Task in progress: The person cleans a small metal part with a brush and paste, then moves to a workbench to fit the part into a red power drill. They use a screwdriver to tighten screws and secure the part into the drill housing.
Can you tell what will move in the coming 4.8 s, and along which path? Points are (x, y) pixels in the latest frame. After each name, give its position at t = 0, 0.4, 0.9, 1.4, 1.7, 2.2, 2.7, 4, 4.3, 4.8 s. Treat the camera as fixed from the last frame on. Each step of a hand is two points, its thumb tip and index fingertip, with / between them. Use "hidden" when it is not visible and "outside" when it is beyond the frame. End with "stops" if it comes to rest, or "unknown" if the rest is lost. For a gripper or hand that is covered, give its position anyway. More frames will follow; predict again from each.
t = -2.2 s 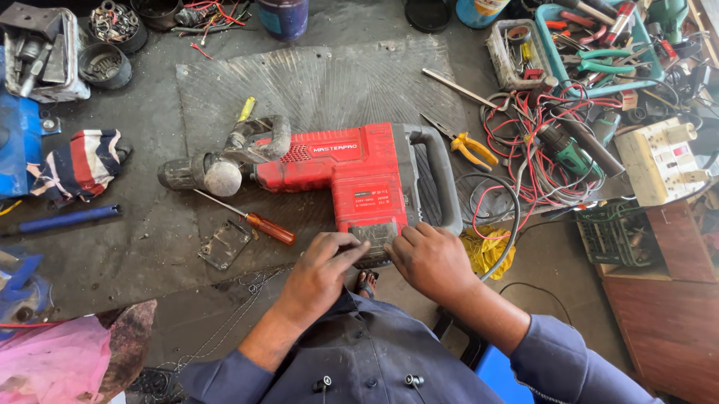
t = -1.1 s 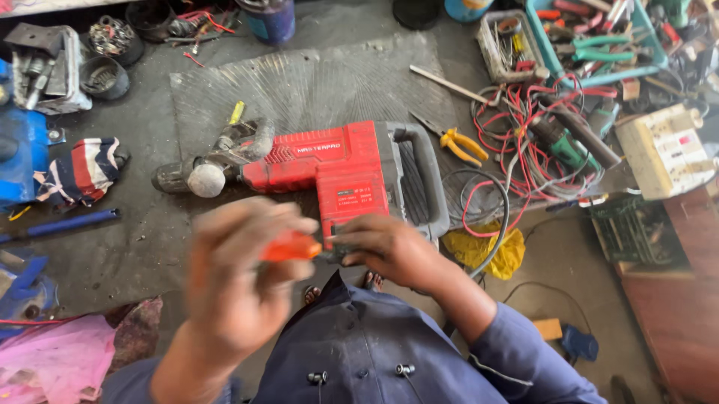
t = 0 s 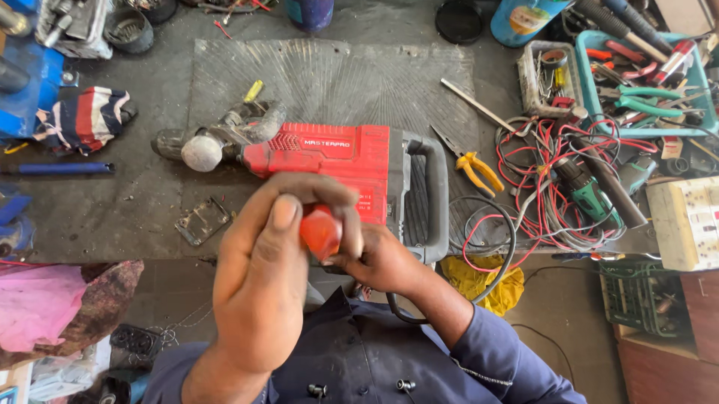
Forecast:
orange-handled screwdriver: (321, 233) (313, 251) (319, 237) (330, 244) hidden hidden hidden hidden (345, 243) hidden
left hand: (299, 223)/(338, 211) (310, 225)/(335, 216) (305, 222)/(342, 203) (321, 220)/(350, 226) (325, 225)/(337, 228) (346, 216)/(352, 229) (352, 247)/(351, 275) (373, 266)/(367, 276) (358, 226)/(357, 222) (342, 252)/(355, 251)
right hand: (338, 258)/(328, 242) (328, 271)/(324, 251) (338, 262)/(328, 252) (343, 252)/(338, 245) stops

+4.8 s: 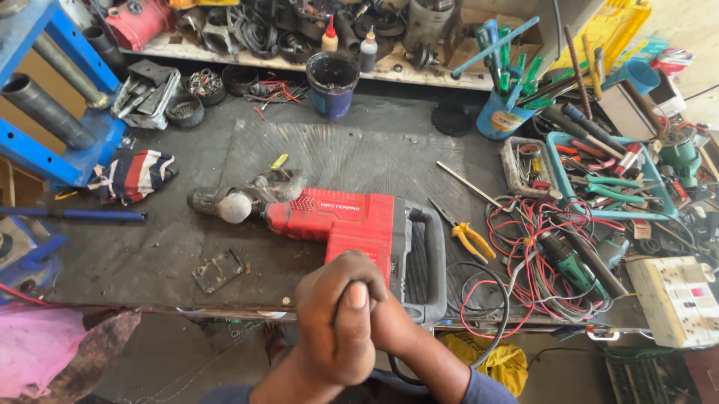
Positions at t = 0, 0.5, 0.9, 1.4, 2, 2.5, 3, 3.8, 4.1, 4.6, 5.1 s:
orange-handled screwdriver: hidden hidden hidden hidden hidden (393, 266) (407, 261) (373, 346) hidden hidden hidden
left hand: (356, 287)/(366, 291) (347, 304)/(359, 305) (326, 297)/(328, 316) (340, 297)/(366, 296) (439, 289)/(447, 260) (412, 275)/(414, 258) (406, 276)/(417, 259) (417, 311)/(420, 331) (411, 276)/(421, 288) (442, 284)/(441, 297) (419, 306)/(412, 318)
right hand: (342, 309)/(337, 293) (342, 323)/(342, 312) (339, 327)/(333, 317) (344, 327)/(343, 324) (368, 312)/(364, 295) (365, 307)/(361, 301) (365, 304)/(360, 297) (373, 316)/(374, 291) (375, 306)/(375, 282) (369, 315)/(363, 294) (367, 311)/(363, 291)

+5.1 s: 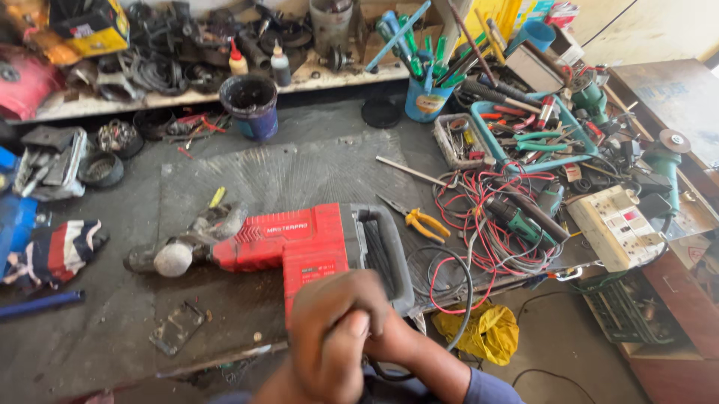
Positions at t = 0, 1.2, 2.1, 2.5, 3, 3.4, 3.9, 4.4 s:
left hand: (368, 318)/(369, 330) (375, 305)/(382, 306) (369, 312)/(378, 312) (382, 313)/(381, 333) (346, 294)/(366, 291) (386, 333)/(396, 321) (373, 318)/(379, 329) (372, 314)/(381, 303)
right hand: (342, 325)/(335, 305) (358, 314)/(343, 307) (350, 327)/(334, 313) (347, 337)/(338, 323) (350, 338)/(342, 321) (428, 290)/(432, 287) (342, 330)/(347, 326) (349, 341)/(345, 325)

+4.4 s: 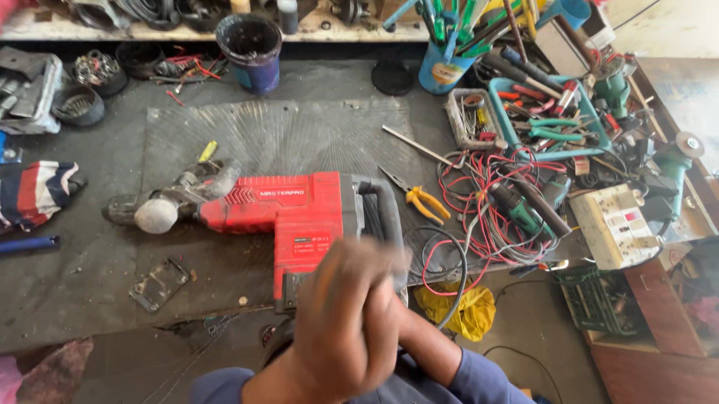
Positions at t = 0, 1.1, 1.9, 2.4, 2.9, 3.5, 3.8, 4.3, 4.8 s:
red power drill: (288, 218) (288, 218) (288, 218) (288, 218) (288, 218) (292, 218) (276, 222) (292, 223) (298, 232)
orange-handled screwdriver: hidden (349, 315) hidden hidden (297, 272) (121, 289) (105, 285) (98, 270) (94, 273)
left hand: (370, 299)/(380, 287) (355, 347)/(344, 349) (323, 333)/(318, 333) (328, 327)/(324, 326) (312, 295)/(317, 289) (141, 309)/(147, 297) (115, 311)/(112, 304) (103, 302)/(100, 287) (188, 311)/(159, 286)
right hand: (336, 312)/(334, 296) (335, 335)/(328, 317) (331, 331)/(319, 320) (344, 337)/(334, 331) (322, 311)/(319, 295) (375, 312)/(390, 279) (363, 328)/(387, 301) (434, 224)/(405, 242) (407, 269)/(401, 276)

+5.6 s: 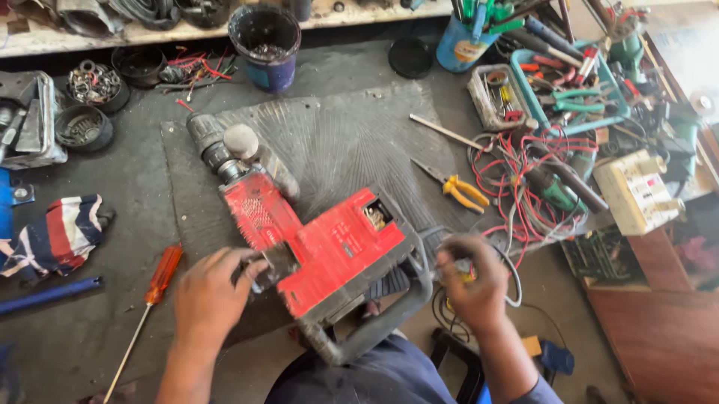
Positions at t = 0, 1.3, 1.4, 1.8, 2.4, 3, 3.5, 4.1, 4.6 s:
black square cover plate: (270, 267) (367, 217) (370, 221) (379, 224) (381, 223) (380, 221) stops
left hand: (261, 282)/(250, 278) (345, 284)/(332, 267) (349, 282)/(334, 265) (391, 257)/(352, 226) (389, 247)/(353, 212) (391, 243)/(364, 205) (378, 234)/(350, 205) (199, 330)/(190, 316) (196, 321)/(187, 317)
right hand: (446, 254)/(454, 242) (360, 211)/(357, 178) (365, 216)/(356, 179) (385, 232)/(363, 203) (408, 243)/(373, 210) (396, 229)/(337, 194) (409, 173)/(383, 131) (350, 211)/(319, 184) (342, 196)/(343, 165)

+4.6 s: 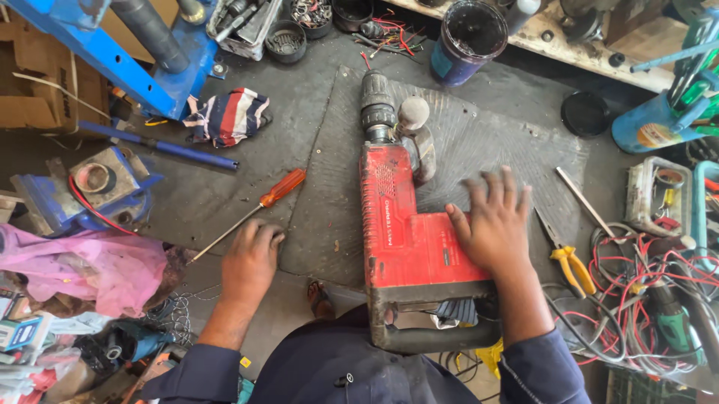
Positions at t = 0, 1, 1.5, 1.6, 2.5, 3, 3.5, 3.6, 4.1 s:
left hand: (278, 237)/(274, 229) (247, 198)/(244, 191) (458, 298)/(457, 296) (471, 295)/(471, 292) (414, 198)/(417, 199) (475, 214)/(470, 210) (478, 223)/(479, 213) (476, 223)/(477, 214) (484, 226)/(480, 217)
right hand: (456, 204)/(471, 177) (567, 213)/(559, 201) (457, 307)/(467, 289) (476, 302)/(485, 290) (492, 261)/(486, 248) (488, 263)/(494, 256) (473, 252)/(486, 254) (467, 254)/(485, 257) (493, 264)/(495, 251)

